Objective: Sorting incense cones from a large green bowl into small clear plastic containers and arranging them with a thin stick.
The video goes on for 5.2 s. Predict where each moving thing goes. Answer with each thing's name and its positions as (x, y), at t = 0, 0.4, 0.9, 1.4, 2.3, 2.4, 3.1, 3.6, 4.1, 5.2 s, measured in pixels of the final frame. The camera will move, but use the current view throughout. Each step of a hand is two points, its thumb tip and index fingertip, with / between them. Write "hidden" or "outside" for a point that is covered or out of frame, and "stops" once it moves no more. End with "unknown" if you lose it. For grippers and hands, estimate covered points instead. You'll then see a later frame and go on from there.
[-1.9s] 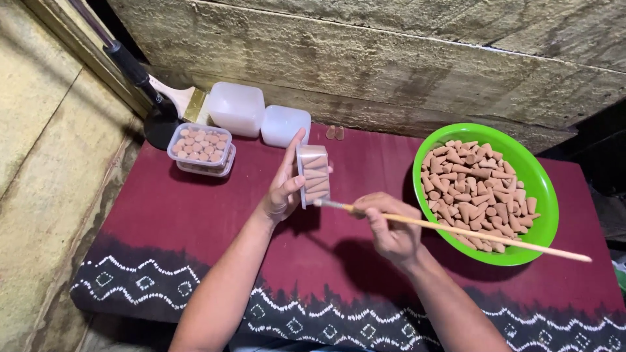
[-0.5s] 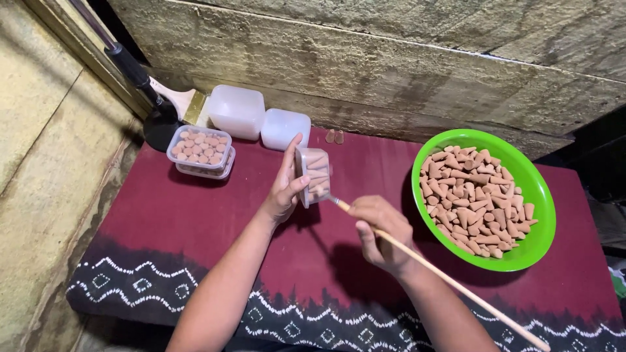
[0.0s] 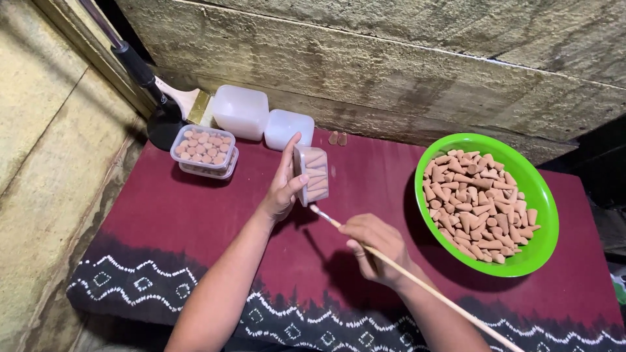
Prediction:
long thin wooden paintbrush: (417, 280) (410, 264) (409, 249) (420, 263) (409, 256) (410, 265) (413, 277) (417, 257) (392, 269) (392, 268)
left hand: (306, 176)/(297, 136) (307, 181)/(302, 136) (310, 186)/(305, 137) (310, 185)/(304, 139) (310, 188)/(307, 140) (310, 184)/(304, 137) (302, 178)/(295, 135) (304, 177)/(304, 144) (303, 165)/(306, 156) (286, 155)/(308, 154)
right hand: (347, 240)/(337, 229) (348, 217)/(339, 202) (355, 198)/(345, 185) (362, 220)/(350, 207) (355, 206)/(348, 193) (352, 224)/(345, 214) (350, 235)/(339, 226) (360, 205)/(350, 194) (348, 234)/(340, 222) (345, 225)/(334, 214)

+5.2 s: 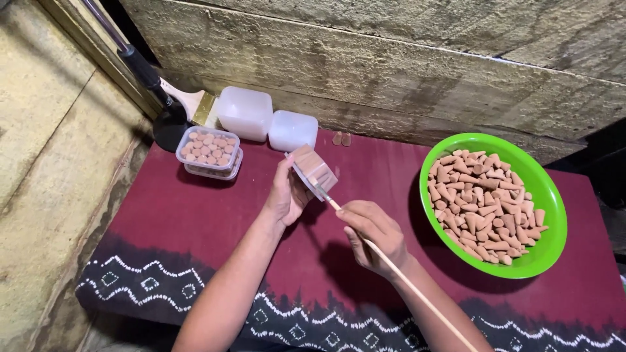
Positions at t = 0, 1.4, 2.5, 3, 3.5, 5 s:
small clear plastic container of incense cones: (313, 172) (312, 172) (311, 173) (324, 180) (348, 179) (320, 171)
long thin wooden paintbrush: (395, 269) (405, 269) (407, 265) (363, 219) (374, 207) (411, 271)
left hand: (289, 155)/(311, 155) (288, 154)/(306, 153) (289, 156)/(312, 156) (303, 163)/(330, 167) (342, 214)/(333, 154) (323, 192)/(302, 133)
right hand: (347, 226)/(337, 215) (357, 228)/(349, 218) (359, 221)/(350, 210) (334, 207)/(348, 186) (348, 188)/(373, 177) (360, 239)/(360, 231)

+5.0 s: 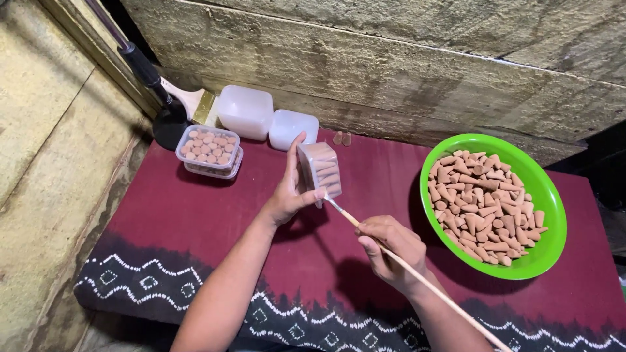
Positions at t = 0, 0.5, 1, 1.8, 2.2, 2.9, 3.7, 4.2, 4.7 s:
long thin wooden paintbrush: (413, 273) (415, 258) (414, 267) (415, 258) (399, 270) (411, 272) (430, 271) (416, 279) (424, 277)
left hand: (324, 193)/(303, 133) (324, 193)/(308, 136) (303, 179)/(296, 134) (313, 185)/(305, 135) (309, 183)/(300, 133) (309, 183)/(303, 136) (314, 186)/(312, 140) (302, 171)/(301, 137) (297, 160)/(301, 150)
right hand: (362, 240)/(361, 232) (359, 215)/(358, 206) (360, 239)/(357, 230) (363, 223)/(359, 216) (354, 235)/(352, 229) (358, 234)/(350, 229) (380, 232)/(373, 229) (366, 238)/(358, 232) (369, 235)/(360, 231)

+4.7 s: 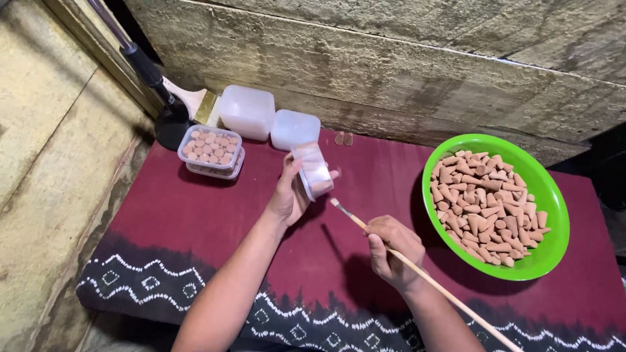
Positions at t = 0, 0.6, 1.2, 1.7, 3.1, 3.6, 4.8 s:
small clear plastic container of incense cones: (313, 171) (313, 165) (313, 165) (312, 167) (314, 178) (327, 188) (323, 186)
long thin wooden paintbrush: (426, 278) (416, 272) (418, 270) (405, 270) (438, 261) (451, 226) (419, 280)
left hand: (298, 160)/(303, 150) (293, 155)/(311, 148) (290, 154)/(310, 146) (289, 154)/(312, 152) (290, 155)/(312, 142) (312, 167)/(329, 152) (301, 164)/(326, 148)
right hand: (371, 236)/(362, 231) (364, 230)/(359, 227) (367, 228)/(361, 225) (358, 229)/(353, 221) (394, 219)/(384, 212) (382, 190)/(377, 185) (346, 246)/(335, 235)

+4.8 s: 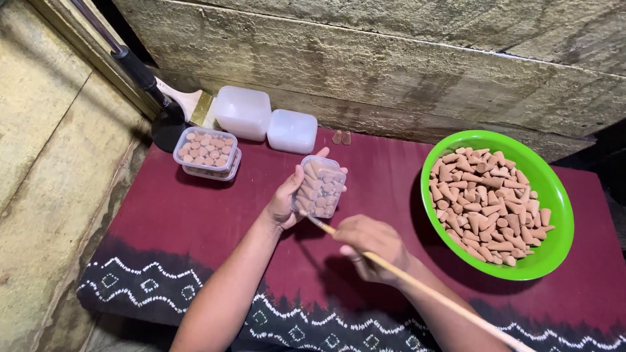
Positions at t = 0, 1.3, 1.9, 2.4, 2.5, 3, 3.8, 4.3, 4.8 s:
long thin wooden paintbrush: (416, 284) (433, 258) (410, 255) (425, 238) (429, 241) (423, 258) (430, 260) (427, 266) (422, 278)
left hand: (298, 166)/(323, 149) (289, 163)/(315, 143) (302, 164)/(316, 146) (303, 165)/(318, 147) (303, 165)/(316, 147) (299, 161)/(313, 143) stops
right hand: (342, 249)/(331, 238) (365, 216)/(356, 207) (361, 217)/(354, 210) (378, 213)/(366, 209) (375, 219)/(364, 217) (374, 226)/(362, 217) (369, 225)/(359, 219) (375, 223)/(361, 216) (357, 239)/(349, 233)

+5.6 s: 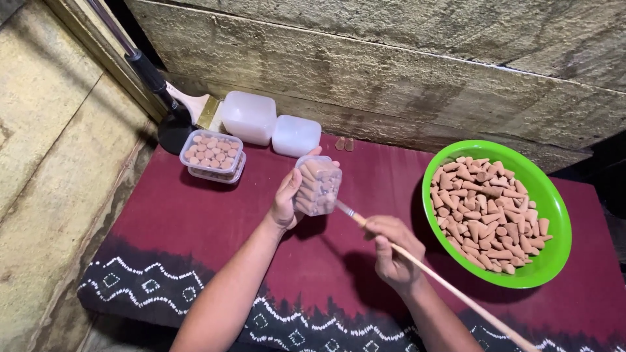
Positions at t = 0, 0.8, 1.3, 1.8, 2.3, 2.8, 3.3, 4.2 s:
long thin wooden paintbrush: (432, 275) (411, 269) (410, 269) (414, 263) (419, 267) (430, 277) (423, 278) (436, 279)
right hand: (379, 237)/(367, 228) (376, 235)/(364, 222) (376, 234)/(363, 221) (383, 231)/(374, 214) (382, 234)/(369, 219) (378, 234)/(366, 225) (373, 239)/(361, 231) (377, 236)/(361, 226)

